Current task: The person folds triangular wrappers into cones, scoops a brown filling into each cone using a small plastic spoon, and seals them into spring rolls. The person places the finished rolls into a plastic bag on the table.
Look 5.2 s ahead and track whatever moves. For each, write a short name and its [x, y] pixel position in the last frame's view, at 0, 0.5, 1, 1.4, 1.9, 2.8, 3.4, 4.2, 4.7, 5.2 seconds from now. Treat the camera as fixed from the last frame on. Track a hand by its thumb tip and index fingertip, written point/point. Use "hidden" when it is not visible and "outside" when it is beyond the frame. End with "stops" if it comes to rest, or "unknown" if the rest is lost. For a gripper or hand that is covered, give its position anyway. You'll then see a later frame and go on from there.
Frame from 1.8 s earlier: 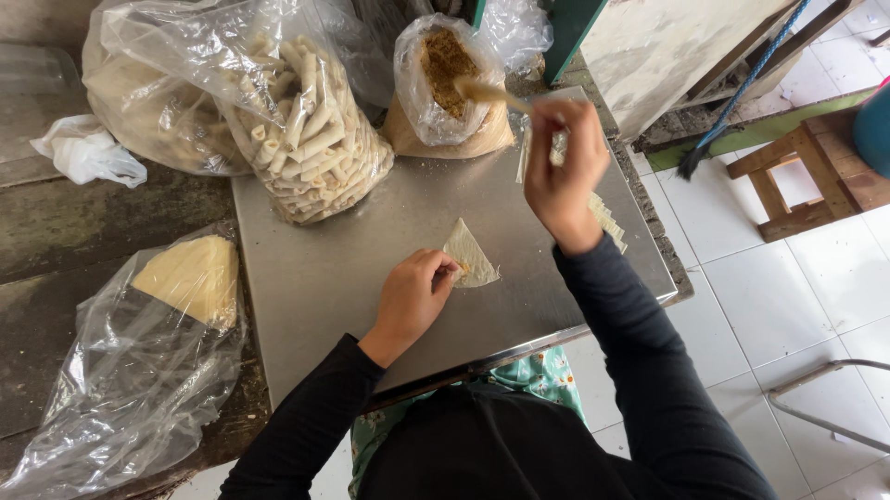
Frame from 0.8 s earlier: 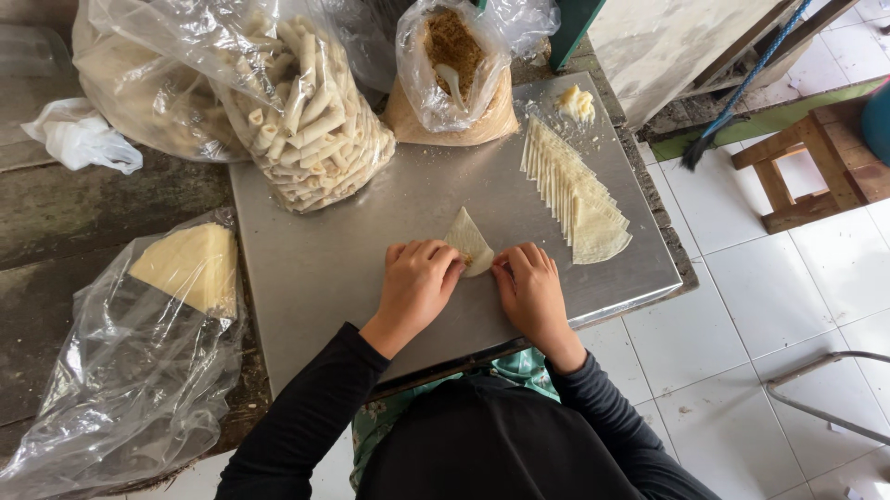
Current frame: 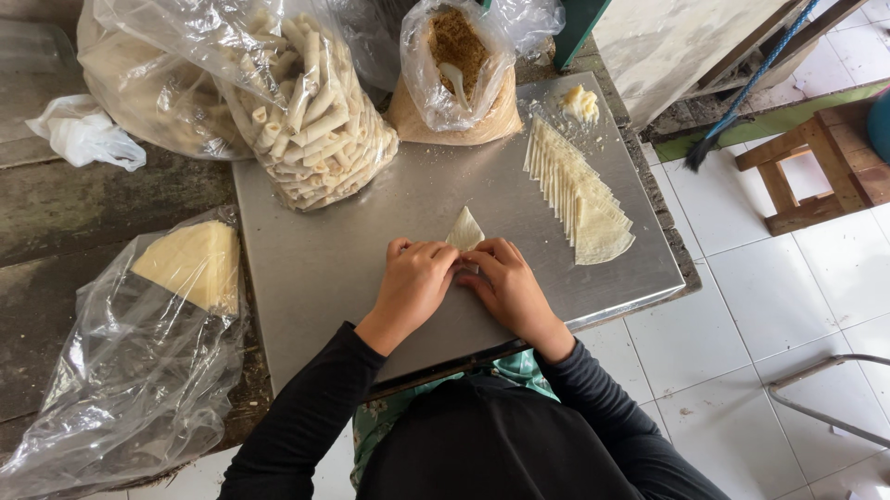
triangular spring roll wrapper: [464, 239] [462, 236] [460, 230] [462, 228] [462, 227] [459, 225] [464, 216] hidden hidden hidden
triangular spring roll wrapper: hidden hidden hidden hidden hidden hidden hidden hidden [596, 242] [586, 221]
left hand: [453, 264]/[456, 259] [454, 250]/[451, 248] [457, 244]/[448, 242] [454, 241]/[451, 238] [458, 241]/[452, 236] [454, 224]/[444, 220] [455, 212]/[444, 209] outside outside [570, 255]/[576, 253]
right hand: [467, 277]/[466, 257] [466, 251]/[471, 243] [462, 245]/[476, 236] [467, 241]/[472, 237] [469, 245]/[470, 235] [465, 221]/[473, 217] [472, 208]/[476, 204] [637, 222]/[610, 215] [637, 248]/[608, 241] [596, 242]/[590, 236]

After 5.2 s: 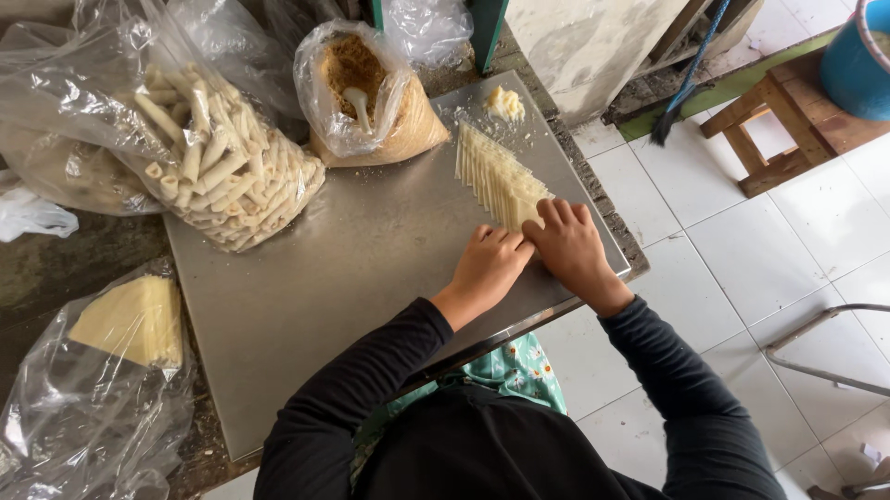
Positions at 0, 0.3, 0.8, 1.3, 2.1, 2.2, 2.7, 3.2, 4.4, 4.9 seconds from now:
small plastic spoon: [359, 106] [359, 106] [359, 106] [359, 106] [350, 67] [352, 67] [361, 70] [415, 61] [465, 244] [396, 72]
triangular spring roll wrapper: [530, 217] [546, 227] [544, 194] [419, 227] [418, 226] [416, 226] [418, 225] [422, 227] stops
left hand: [519, 253]/[524, 250] [517, 250]/[522, 250] [526, 259]/[529, 249] [400, 232]/[392, 224] [404, 239]/[393, 241] [402, 239]/[392, 238] [404, 238]/[396, 234] [402, 243]/[398, 235] [405, 241]/[400, 232] [407, 243]/[405, 232]
right hand: [544, 237]/[536, 231] [565, 236]/[563, 221] [552, 186]/[549, 185] [414, 244]/[414, 225] [347, 50]/[347, 45] [346, 35]/[348, 29] [353, 44]/[357, 50] [456, 25]/[437, 42] [477, 269]/[468, 256] [411, 106]/[407, 82]

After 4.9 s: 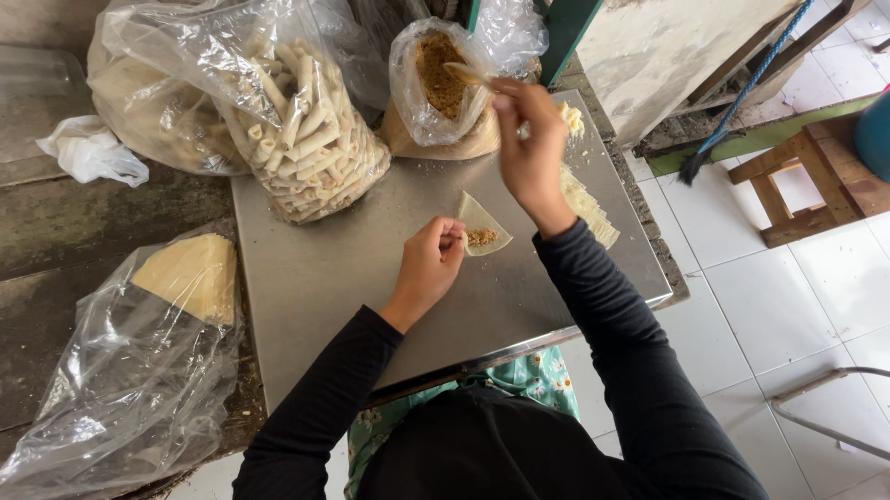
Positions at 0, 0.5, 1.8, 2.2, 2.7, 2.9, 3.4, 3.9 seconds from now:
small plastic spoon: [473, 76] [437, 94] stops
left hand: [462, 241]/[461, 230] [466, 241]/[463, 239] [472, 251]/[469, 237] [471, 239]/[465, 235] [466, 227]/[464, 228] [468, 238]/[462, 239] [469, 226]/[462, 229] [468, 224]/[459, 224]
right hand: [500, 109]/[500, 86] [500, 223]/[507, 209] [484, 242]/[481, 224] [484, 248]/[480, 236] [478, 223]/[482, 221] [483, 237]/[485, 229] [477, 228]/[487, 221] [480, 222]/[488, 217]

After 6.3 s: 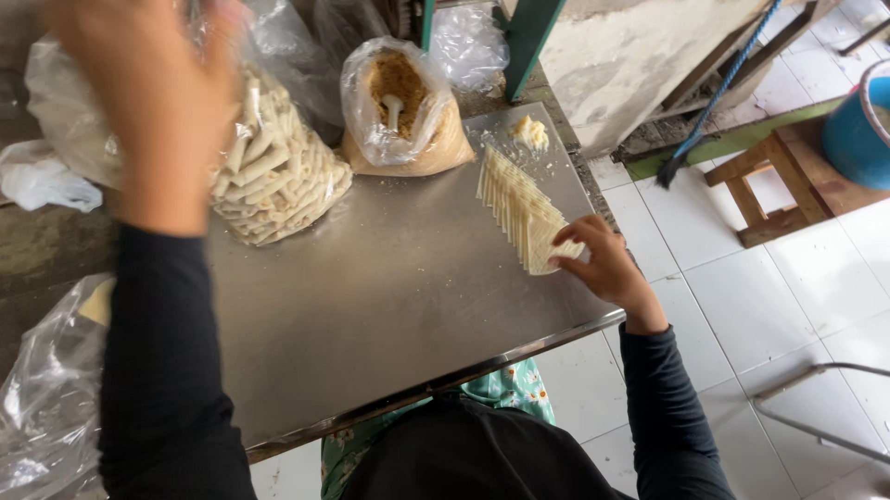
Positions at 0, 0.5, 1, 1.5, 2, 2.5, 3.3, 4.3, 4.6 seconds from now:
small plastic spoon: [394, 111] [394, 111] [394, 111] [394, 111] hidden hidden [465, 127] [472, 254] [469, 231]
triangular spring roll wrapper: [553, 247] [547, 236] [527, 188] [430, 257] [451, 246] [437, 260] stops
right hand: [554, 259]/[558, 245] [561, 240]/[564, 237] [532, 177]/[531, 171] [414, 148]/[411, 121] [385, 99]/[382, 89] [387, 74]/[387, 69] [512, 108]/[493, 112] [504, 259]/[497, 252] [506, 234]/[497, 229]

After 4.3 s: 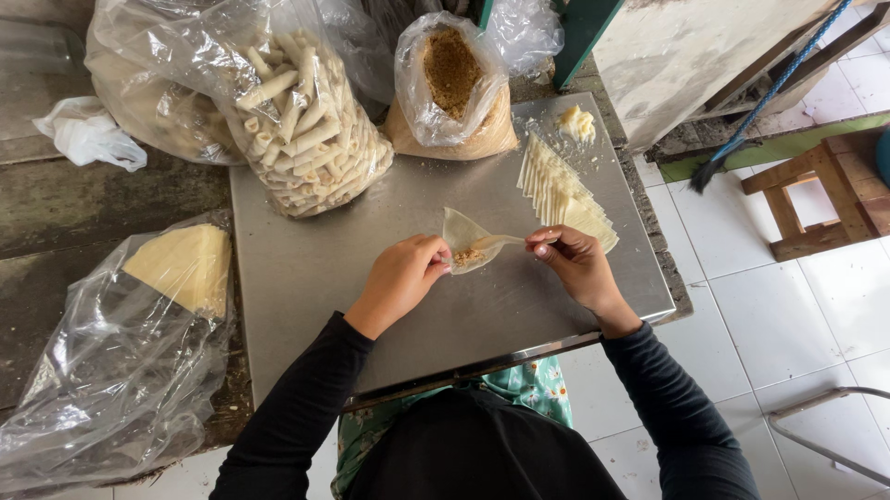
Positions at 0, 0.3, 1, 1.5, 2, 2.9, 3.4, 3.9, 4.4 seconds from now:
small plastic spoon: [501, 242] [501, 219] [445, 81] stops
left hand: [448, 266]/[443, 258] [449, 260]/[444, 259] [454, 248]/[453, 250] [468, 264]/[461, 258] [465, 256]/[459, 257] [461, 248]/[449, 259] [460, 248]/[450, 248] [459, 247]/[450, 246] [444, 243]/[439, 230]
right hand: [538, 250]/[531, 242] [545, 224]/[536, 218] [481, 201]/[488, 186] [490, 240]/[496, 236] [476, 263]/[466, 244] [470, 249]/[469, 242] [470, 246]/[468, 236] [468, 242]/[468, 230] [461, 237]/[469, 224]

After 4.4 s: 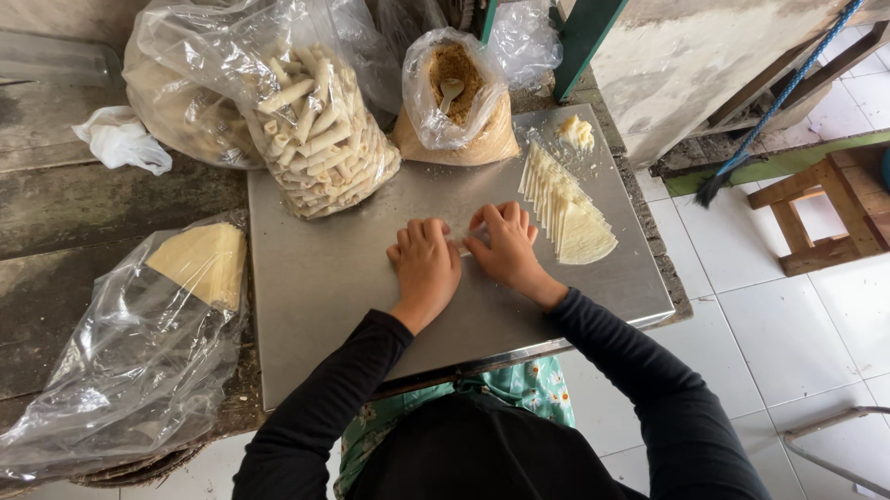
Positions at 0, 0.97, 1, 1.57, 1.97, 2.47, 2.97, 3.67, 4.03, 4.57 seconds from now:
small plastic spoon: [449, 93] [449, 93] [449, 93] [449, 93] [449, 93] [449, 93] [449, 80] [449, 62] [443, 51] [434, 62]
triangular spring roll wrapper: hidden [584, 235] [584, 235] [578, 236] [594, 211] [488, 232] stops
right hand: [466, 242]/[473, 229] [599, 210]/[601, 211] [599, 214]/[600, 214] [576, 256]/[576, 253] [612, 194]/[610, 191] [496, 203]/[495, 196] [445, 121]/[437, 110] [447, 48]/[450, 42] [452, 45]/[445, 35] [440, 75]/[428, 71]

